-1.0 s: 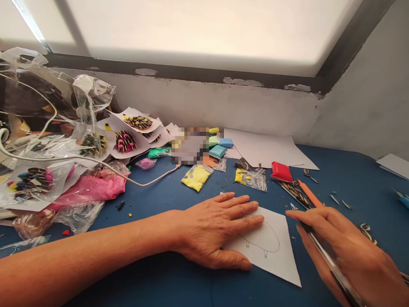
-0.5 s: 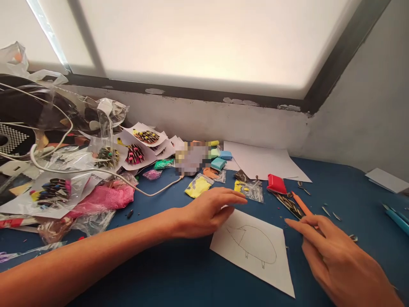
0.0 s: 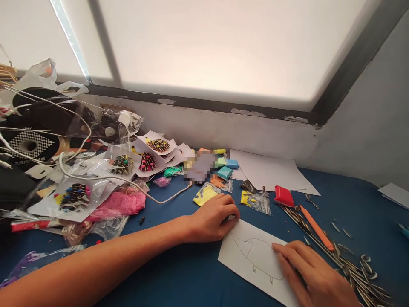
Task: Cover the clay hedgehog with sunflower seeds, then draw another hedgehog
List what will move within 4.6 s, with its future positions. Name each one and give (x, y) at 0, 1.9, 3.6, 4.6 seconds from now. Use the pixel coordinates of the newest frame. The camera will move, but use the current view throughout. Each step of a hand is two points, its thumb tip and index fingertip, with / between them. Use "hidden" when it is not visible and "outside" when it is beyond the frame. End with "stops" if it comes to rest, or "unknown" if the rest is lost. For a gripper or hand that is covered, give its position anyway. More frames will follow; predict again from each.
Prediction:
black and clear ballpoint pen: hidden hidden (303, 237) (286, 244)
left hand: (235, 220)/(237, 221) (241, 235)/(242, 232) (244, 257)/(246, 229) (244, 265)/(248, 231)

